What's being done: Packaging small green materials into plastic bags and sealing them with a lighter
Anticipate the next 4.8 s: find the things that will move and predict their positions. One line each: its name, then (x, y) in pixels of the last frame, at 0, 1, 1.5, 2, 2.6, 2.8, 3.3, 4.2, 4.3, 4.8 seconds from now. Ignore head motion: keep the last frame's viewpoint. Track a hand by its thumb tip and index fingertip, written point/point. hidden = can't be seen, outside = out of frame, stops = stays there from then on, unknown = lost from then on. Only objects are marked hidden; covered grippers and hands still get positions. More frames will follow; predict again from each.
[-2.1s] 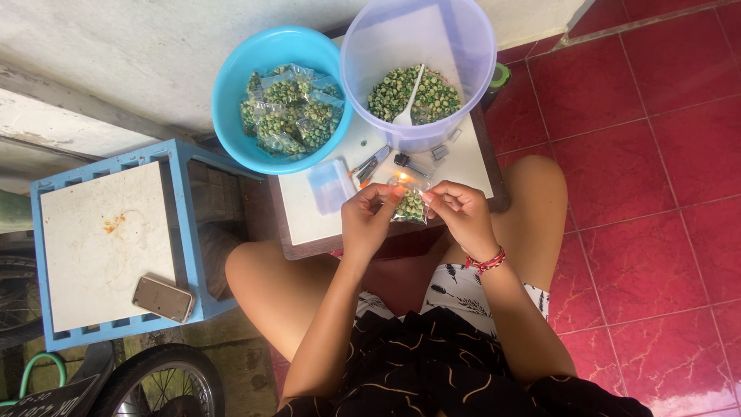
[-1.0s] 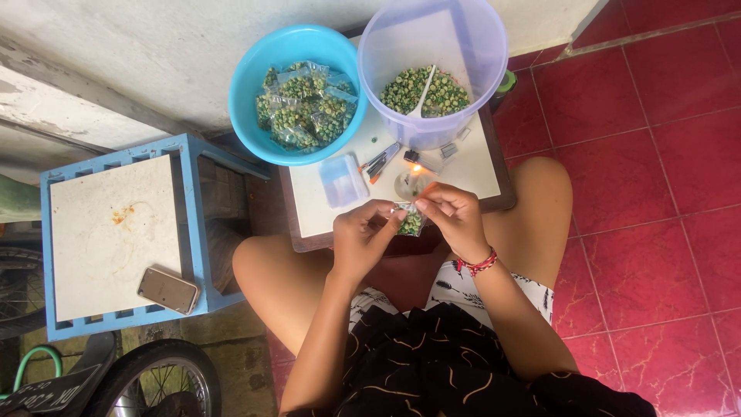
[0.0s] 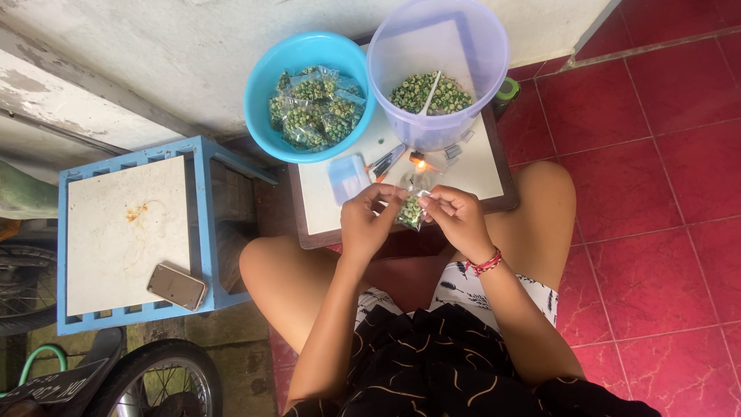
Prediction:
small plastic bag of green peas: (410, 210) (415, 193) (422, 193) (426, 196) (422, 192) (436, 200) (446, 221) (403, 258) (400, 262) (386, 271)
left hand: (401, 194)/(400, 195) (407, 174)/(391, 176) (416, 176)/(394, 182) (419, 179)/(396, 186) (415, 175)/(392, 183) (428, 185)/(407, 191) (443, 213)/(420, 211) (406, 254)/(388, 243) (398, 257)/(387, 249) (394, 270)/(386, 271)
right hand: (423, 201)/(424, 211) (427, 182)/(426, 194) (434, 185)/(434, 197) (439, 187)/(438, 198) (434, 182)/(434, 191) (448, 191)/(447, 200) (452, 191)/(440, 188) (404, 245)/(401, 247) (398, 251)/(397, 251) (388, 261)/(385, 264)

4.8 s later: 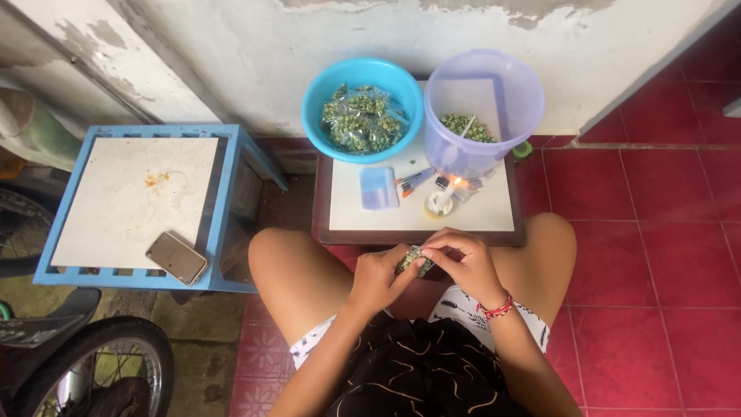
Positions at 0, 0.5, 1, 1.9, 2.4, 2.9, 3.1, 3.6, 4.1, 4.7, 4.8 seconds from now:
small plastic bag of green peas: (415, 262) (391, 229) (367, 123) hidden hidden hidden hidden hidden hidden hidden hidden
small clear plastic bag: hidden hidden hidden hidden hidden hidden (367, 195) (410, 233) (452, 241) (439, 242) (446, 240)
left hand: (419, 264)/(410, 265) (392, 230)/(383, 237) (380, 121)/(368, 127) (382, 214)/(384, 197) (380, 213)/(378, 212) (378, 201)/(381, 200) (374, 194)/(379, 195) (407, 232)/(405, 236) (450, 251)/(451, 248) (430, 248)/(430, 246) (435, 243)/(434, 244)
right hand: (421, 250)/(418, 252) (457, 250)/(452, 259) (486, 315)/(486, 297) (530, 271)/(529, 255) (538, 253)/(548, 233) (545, 248)/(555, 235) (548, 249)/(557, 238) (431, 263)/(429, 233) (462, 247)/(459, 250) (450, 260)/(449, 244) (462, 257)/(460, 241)

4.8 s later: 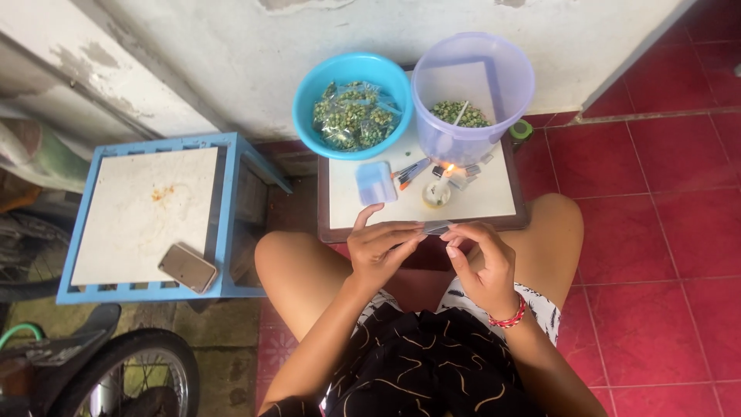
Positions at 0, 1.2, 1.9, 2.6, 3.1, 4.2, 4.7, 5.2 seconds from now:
small clear plastic bag: (433, 229) (408, 239) (418, 257) (429, 255) (421, 246) (414, 250) (416, 250) (376, 221)
left hand: (422, 233)/(421, 234) (396, 249)/(402, 252) (433, 253)/(430, 230) (426, 246)/(427, 236) (404, 229)/(399, 216) (411, 244)/(407, 234) (407, 242)/(406, 232) (383, 228)/(376, 220)
right hand: (449, 245)/(446, 229) (420, 245)/(402, 240) (419, 258)/(412, 249) (422, 259)/(421, 246) (425, 260)/(423, 237) (422, 255)/(414, 251) (419, 257)/(413, 240) (459, 99)/(457, 99)

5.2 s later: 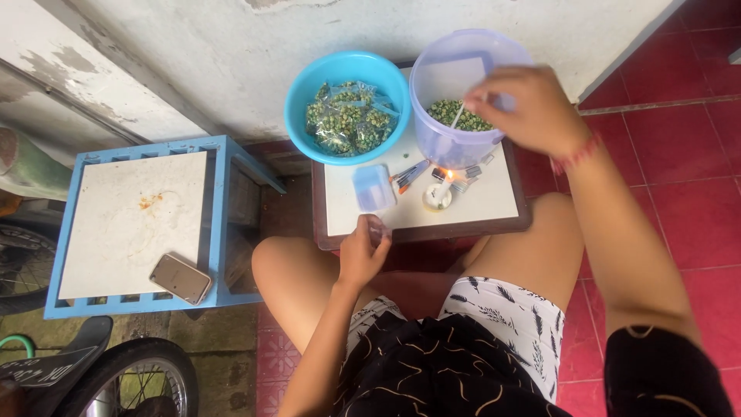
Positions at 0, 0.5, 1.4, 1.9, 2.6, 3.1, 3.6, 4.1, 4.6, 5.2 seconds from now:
small clear plastic bag: (379, 229) (376, 202) (379, 207) (381, 210) (377, 206) (372, 178) (400, 131) (415, 114) (424, 110) (429, 112)
white plastic spoon: (456, 117) (455, 129) (457, 130) (456, 132) (466, 103) (477, 98) (485, 102) (486, 80) (467, 77) (449, 93)
left hand: (386, 236)/(378, 228) (385, 215)/(370, 207) (390, 219)/(369, 213) (388, 218)/(370, 217) (384, 218)/(368, 215) (385, 182)/(363, 175) (414, 139)/(397, 125) (419, 127)/(404, 111) (430, 125)/(404, 110) (438, 130)/(420, 124)
right hand: (467, 104)/(465, 104) (471, 137)/(455, 128) (467, 124)/(465, 124) (466, 119)/(462, 131) (484, 87)/(482, 100) (496, 88)/(497, 96) (505, 95)/(506, 102) (510, 70)/(511, 80) (487, 66)/(493, 74) (481, 73)/(475, 79)

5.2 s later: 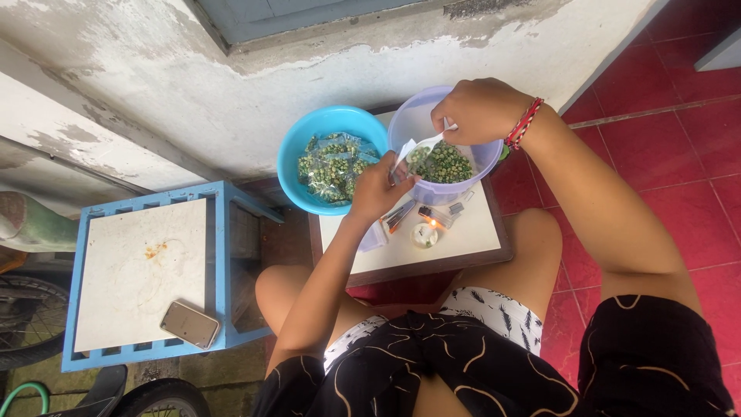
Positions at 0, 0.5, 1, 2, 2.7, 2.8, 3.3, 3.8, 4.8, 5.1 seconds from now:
small clear plastic bag: (408, 163) (407, 168) (402, 172) (386, 178) (362, 212) (363, 212) (360, 213) (369, 213) stops
white plastic spoon: (424, 145) (419, 143) (413, 145) (399, 152) (429, 168) (428, 172) (422, 162) (448, 132) (451, 123) (452, 127)
left hand: (417, 179)/(400, 175) (411, 173)/(403, 172) (408, 180)/(405, 169) (399, 181)/(394, 172) (372, 214)/(368, 207) (372, 213)/(367, 207) (370, 214)/(364, 207) (378, 214)/(373, 210) stops
right hand: (450, 131)/(445, 134) (444, 130)/(437, 131) (438, 130)/(435, 133) (424, 137)/(418, 140) (442, 160)/(445, 161) (444, 167)/(438, 169) (443, 153)/(436, 157) (478, 124)/(464, 131) (478, 120)/(469, 123) (482, 123)/(472, 128)

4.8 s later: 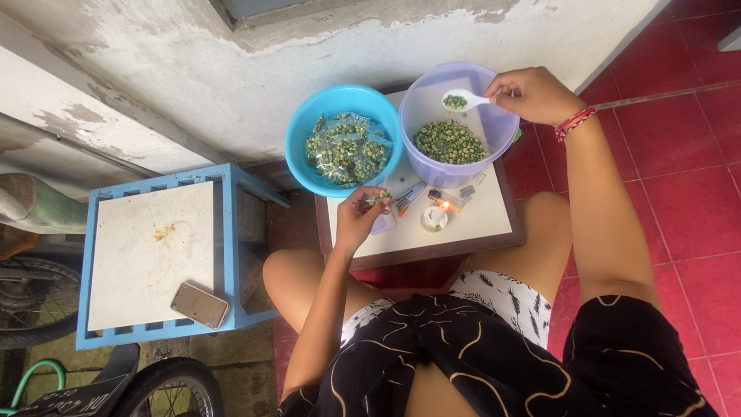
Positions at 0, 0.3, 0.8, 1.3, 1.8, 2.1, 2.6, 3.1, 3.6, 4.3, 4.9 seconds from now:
small clear plastic bag: (381, 196) (385, 195) (394, 180) (401, 182) (402, 184) (406, 184) (404, 182) (405, 185) stops
white plastic spoon: (467, 101) (467, 106) (463, 116) (442, 127) (428, 142) (421, 150) (416, 154) (413, 163) (421, 155) (413, 168) (414, 160)
left hand: (387, 200)/(383, 195) (393, 200)/(388, 192) (401, 189)/(397, 178) (410, 191)/(407, 179) (412, 194)/(410, 182) (415, 196)/(413, 182) (412, 191)/(403, 199) (412, 193)/(411, 192) (409, 191)/(408, 189) (411, 191)/(411, 183) (408, 192)/(405, 183)
right hand: (495, 98)/(486, 101) (499, 101)/(488, 106) (495, 110)/(486, 115) (478, 118)/(464, 124) (458, 127)/(449, 134) (450, 133)/(444, 141) (441, 141)/(437, 144) (439, 147)/(432, 154) (447, 141)/(442, 145) (438, 153)/(433, 158) (439, 143)/(433, 151)

